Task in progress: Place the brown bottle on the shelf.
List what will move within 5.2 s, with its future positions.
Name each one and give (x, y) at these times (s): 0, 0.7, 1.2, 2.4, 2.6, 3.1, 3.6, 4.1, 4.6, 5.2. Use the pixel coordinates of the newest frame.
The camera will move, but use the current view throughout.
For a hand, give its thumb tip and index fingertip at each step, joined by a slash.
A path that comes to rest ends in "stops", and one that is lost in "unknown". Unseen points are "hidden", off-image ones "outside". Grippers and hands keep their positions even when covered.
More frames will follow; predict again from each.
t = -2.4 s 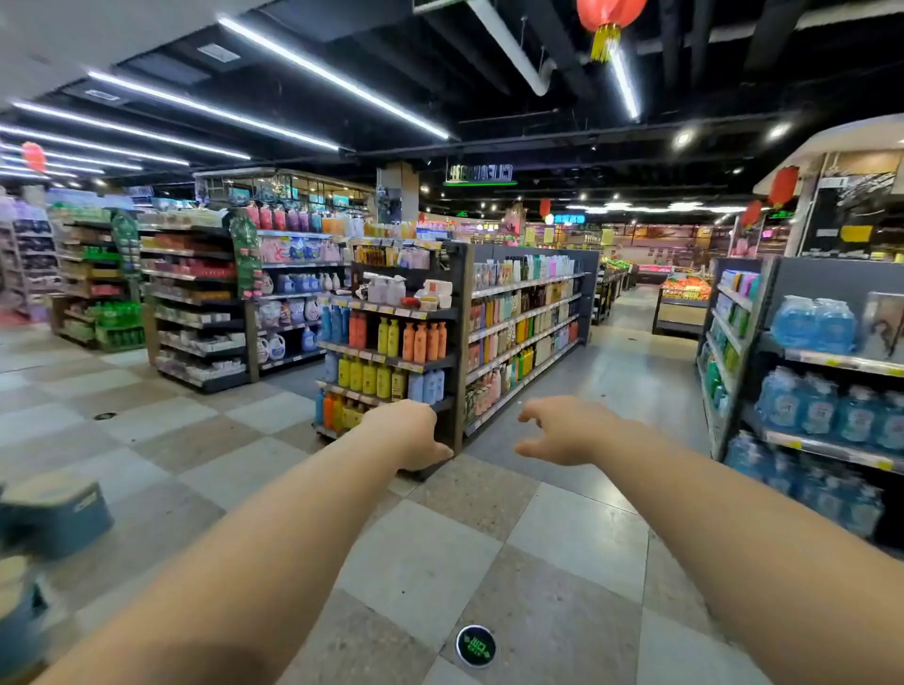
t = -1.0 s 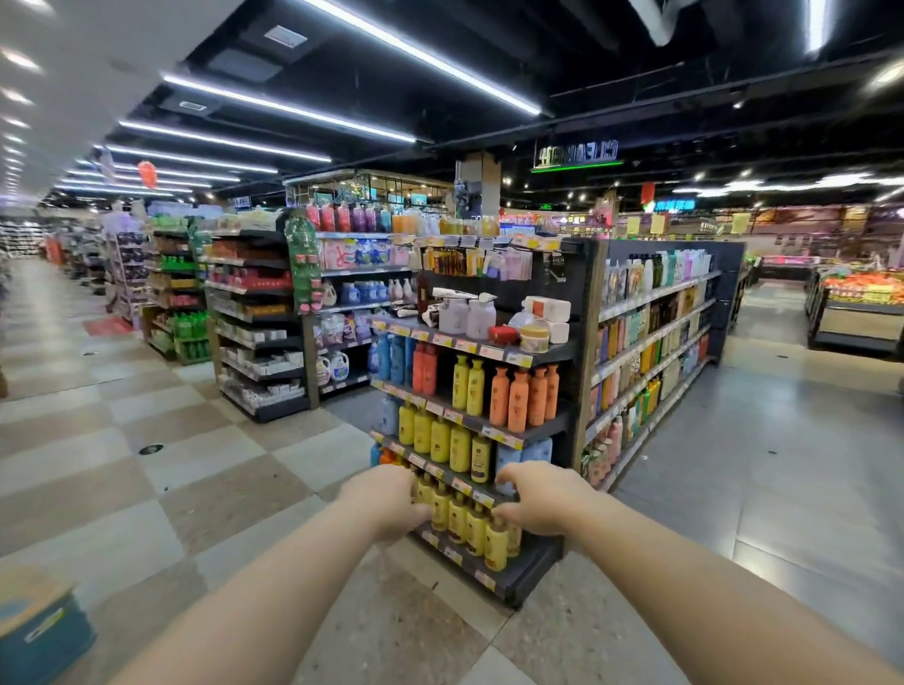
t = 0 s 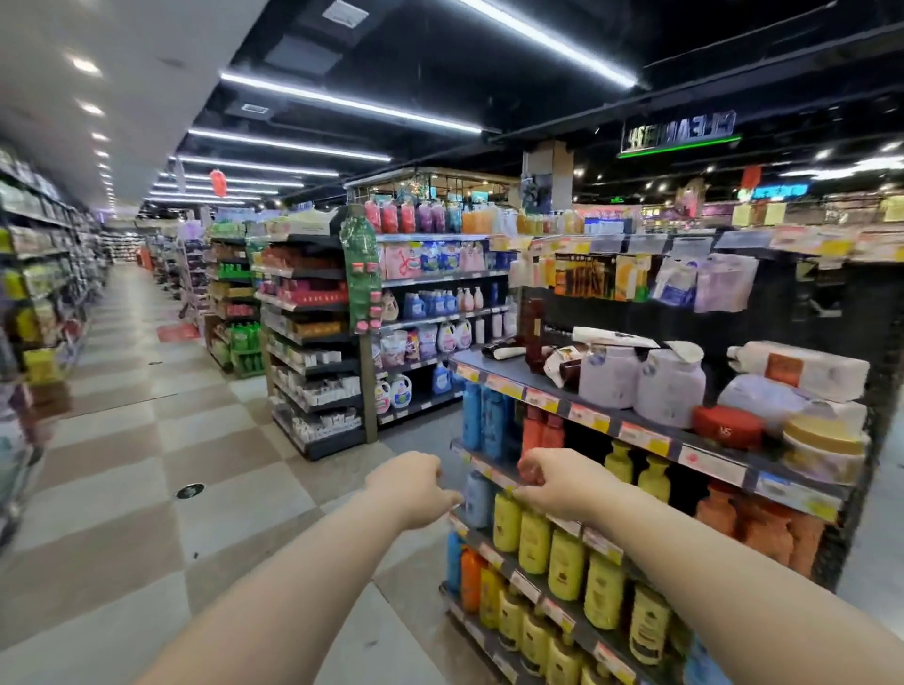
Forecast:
brown bottle: (501, 346) (501, 346) (501, 346) (498, 346) (491, 343) (494, 316) (516, 328) (526, 336) (520, 330) (520, 330)
left hand: (461, 489)/(439, 468) (419, 372)/(413, 365) (459, 348)/(456, 346) (501, 347)/(497, 345) (494, 342)/(494, 340) (492, 331)/(496, 312) (515, 347)/(524, 329) (517, 357)/(530, 337) (504, 338)/(511, 331) (493, 342)/(497, 337)
right hand: (511, 488)/(514, 463) (435, 379)/(446, 371) (473, 348)/(482, 344) (506, 344)/(508, 346) (499, 338)/(504, 337) (491, 320)/(504, 312) (507, 336)/(522, 327) (516, 349)/(530, 341) (514, 317)/(524, 302) (493, 348)/(519, 346)

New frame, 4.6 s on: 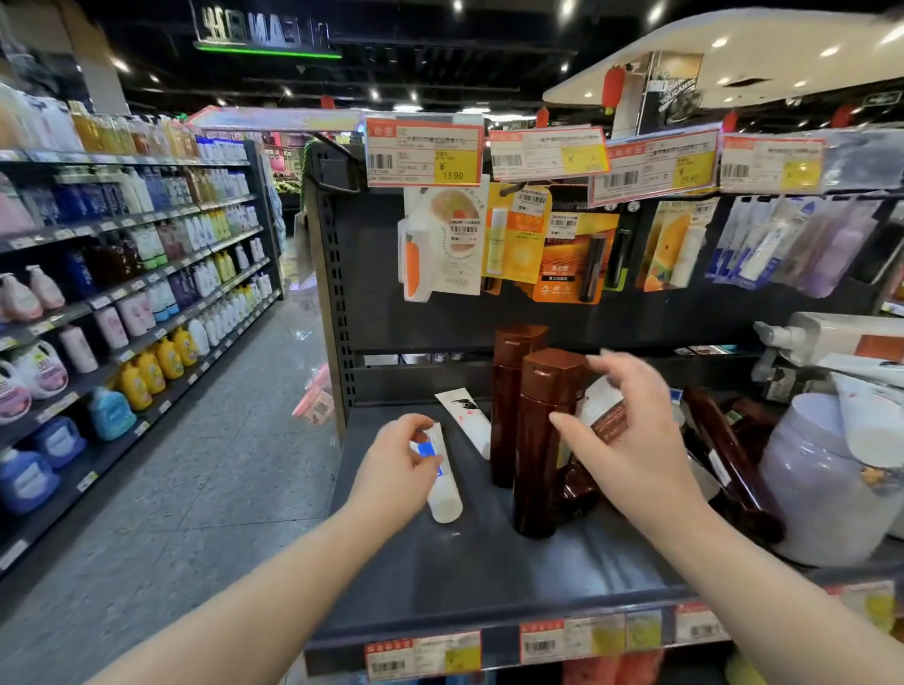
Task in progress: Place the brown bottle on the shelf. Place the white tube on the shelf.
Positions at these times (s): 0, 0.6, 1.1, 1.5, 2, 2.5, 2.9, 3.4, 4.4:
white tube with black illustration: (436, 473) (430, 468) (393, 443) (368, 461) (370, 488) (346, 498) (336, 510) stops
left hand: (431, 451)/(434, 421) (374, 465)/(369, 440) (379, 445)/(387, 441) (374, 483)/(365, 444) (376, 541)/(378, 497) (352, 563)/(355, 514) (320, 537)/(297, 524) (600, 549)/(610, 543) (686, 516)/(667, 483)
right hand: (552, 416)/(579, 360) (390, 482)/(436, 441) (396, 456)/(380, 442) (365, 502)/(362, 455) (357, 567)/(359, 504) (332, 586)/(338, 522) (366, 568)/(379, 502) (595, 537)/(591, 528) (704, 521)/(696, 464)

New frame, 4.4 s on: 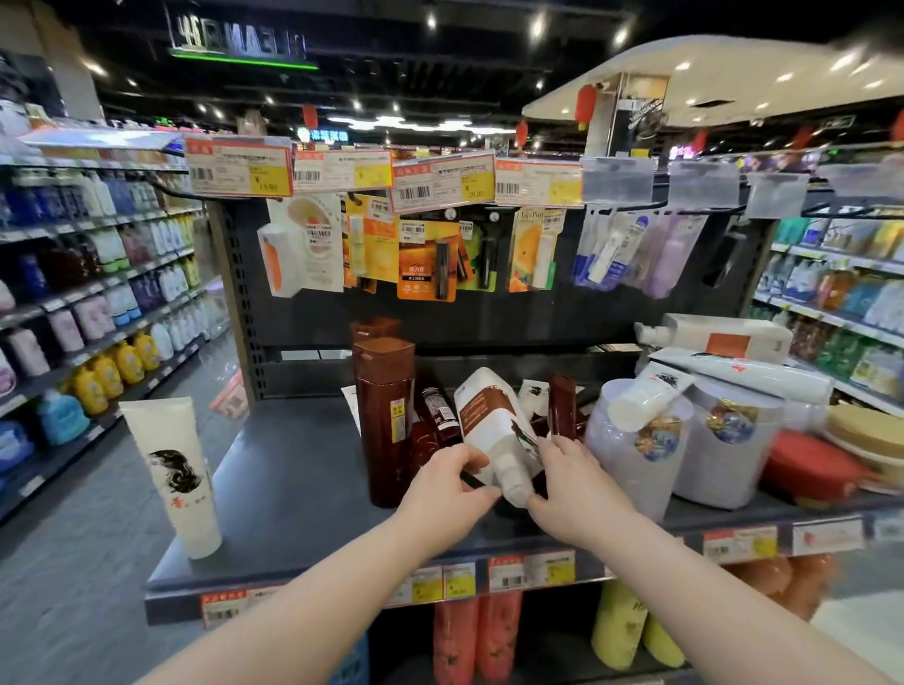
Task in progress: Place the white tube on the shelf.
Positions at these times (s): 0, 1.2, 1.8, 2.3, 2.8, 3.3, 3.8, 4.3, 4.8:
white tube with black illustration: (175, 475) (175, 475) (175, 475) (175, 475) (175, 475) (176, 461) (217, 469) (223, 468) (225, 467)
white tube with black illustration: (648, 395) (648, 395) (627, 408) (638, 375) (446, 418) (269, 461) (253, 469) (268, 469) (266, 469)
left hand: (498, 482)/(491, 455) (531, 454)/(529, 425) (606, 392)/(600, 385) (589, 418)/(577, 404) (468, 431)/(466, 415) (208, 496)/(178, 464) (228, 532)/(209, 496) (225, 537)/(219, 493) (232, 531)/(218, 490)
right hand: (522, 488)/(530, 441) (526, 453)/(507, 415) (630, 382)/(634, 360) (648, 374)/(647, 335) (451, 460)/(464, 358) (251, 479)/(259, 444) (239, 513)/(250, 470) (261, 529)/(265, 492) (262, 528)/(272, 488)

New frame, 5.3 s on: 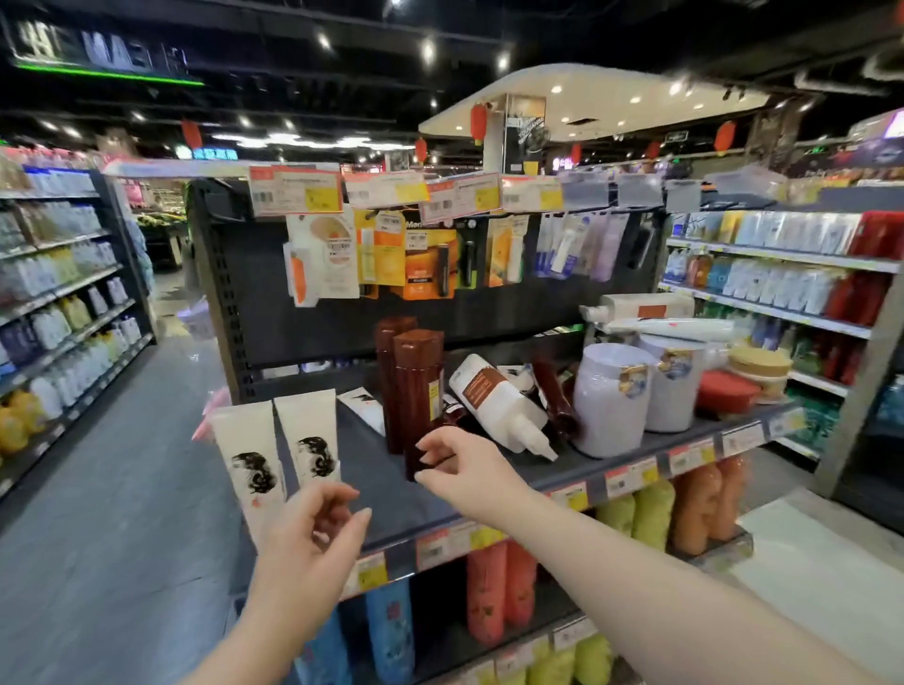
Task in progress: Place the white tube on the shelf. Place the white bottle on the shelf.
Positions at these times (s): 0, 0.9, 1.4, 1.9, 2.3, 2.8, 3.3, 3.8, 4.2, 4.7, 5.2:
white tube with black illustration: (675, 328) (675, 328) (675, 328) (669, 302) (696, 413) (504, 612) (260, 339) (256, 296) (272, 357) (260, 399) (256, 403)
left hand: (363, 515)/(361, 504) (734, 338)/(735, 331) (643, 296)/(616, 285) (698, 305)/(651, 293) (741, 438)/(726, 406) (564, 671)/(528, 602) (268, 416)/(252, 352) (267, 342)/(264, 302) (274, 418)/(265, 388) (263, 431)/(255, 417) (262, 433)/(251, 422)
right hand: (416, 472)/(413, 449) (805, 356)/(798, 355) (665, 307)/(674, 315) (681, 306)/(667, 295) (693, 376)/(691, 401) (504, 612)/(488, 597) (232, 314)/(232, 253) (235, 263)/(227, 229) (248, 339)/(253, 319) (251, 408)/(249, 397) (249, 399)/(242, 393)

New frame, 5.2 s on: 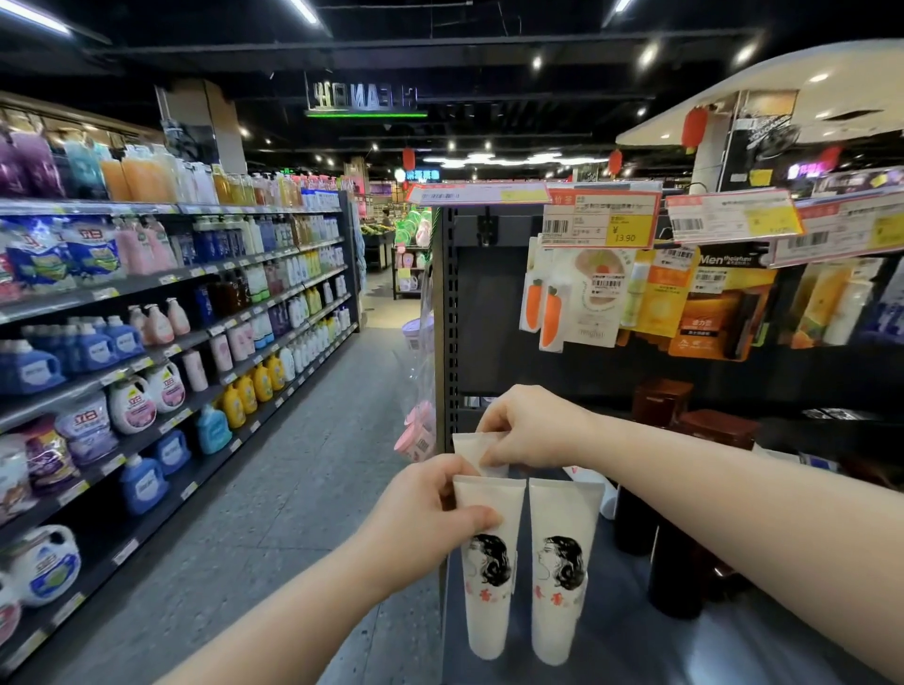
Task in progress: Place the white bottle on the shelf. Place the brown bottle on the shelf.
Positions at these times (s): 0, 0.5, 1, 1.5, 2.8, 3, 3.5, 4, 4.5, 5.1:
white tube with black illustration: (479, 458) (480, 457) (478, 502) stops
white tube with black illustration: (599, 490) (599, 490) (599, 490) (599, 490) (599, 490) (599, 490) (590, 475) (608, 485) (578, 477) (480, 430)
left hand: (496, 512)/(487, 496) (495, 520)/(489, 496) (437, 469)/(431, 465) (368, 585)/(364, 575) (272, 459)/(280, 453) (318, 453)/(325, 444) (419, 428)/(416, 413) (449, 423)/(468, 407) (466, 429)/(502, 409) (451, 405)/(450, 396)
right hand: (476, 456)/(468, 444) (472, 468)/(465, 448) (491, 404)/(490, 390) (410, 620)/(397, 604) (293, 467)/(290, 459) (357, 438)/(358, 432) (527, 448)/(551, 438) (560, 474)/(598, 464) (529, 467)/(564, 474) (432, 423)/(466, 412)

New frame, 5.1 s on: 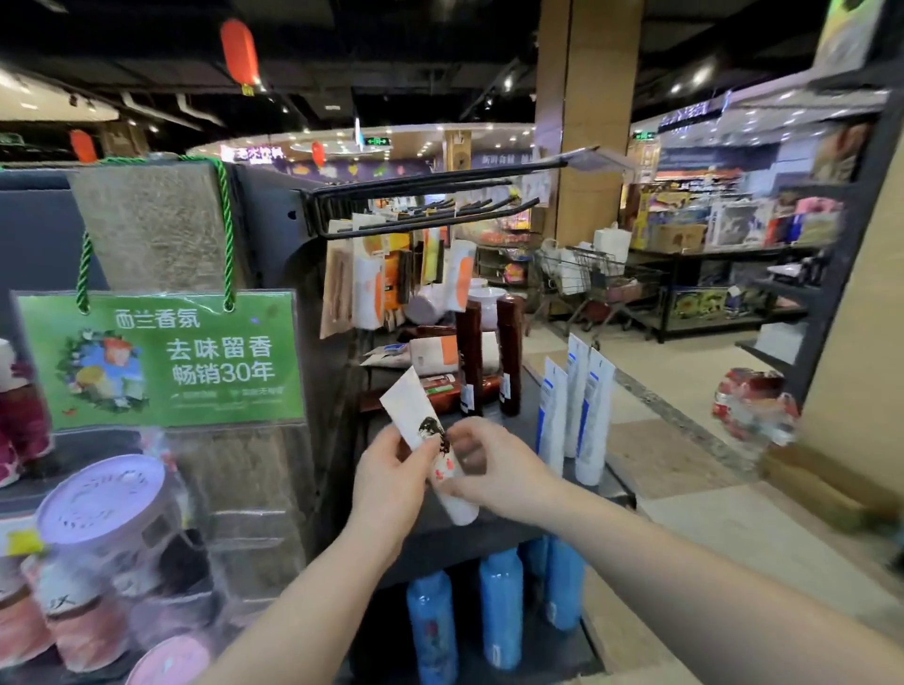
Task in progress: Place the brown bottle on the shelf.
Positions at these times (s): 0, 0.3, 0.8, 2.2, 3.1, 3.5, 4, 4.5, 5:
white tube with black illustration: (431, 445) (459, 412) (502, 385) (529, 397) (530, 389) (525, 372) stops
left hand: (433, 438)/(435, 427) (465, 402)/(464, 386) (511, 377)/(502, 364) (561, 376)/(538, 359) (517, 388)/(502, 384) (541, 356)/(530, 347) (700, 302)/(665, 282) (812, 357)/(766, 340) (720, 334)/(688, 325)
right hand: (434, 481)/(439, 430) (500, 386)/(487, 374) (508, 324)/(483, 307) (529, 354)/(515, 358) (529, 347)/(504, 349) (547, 330)/(534, 324) (711, 328)/(688, 312) (848, 348)/(816, 331) (751, 326)/(729, 316)

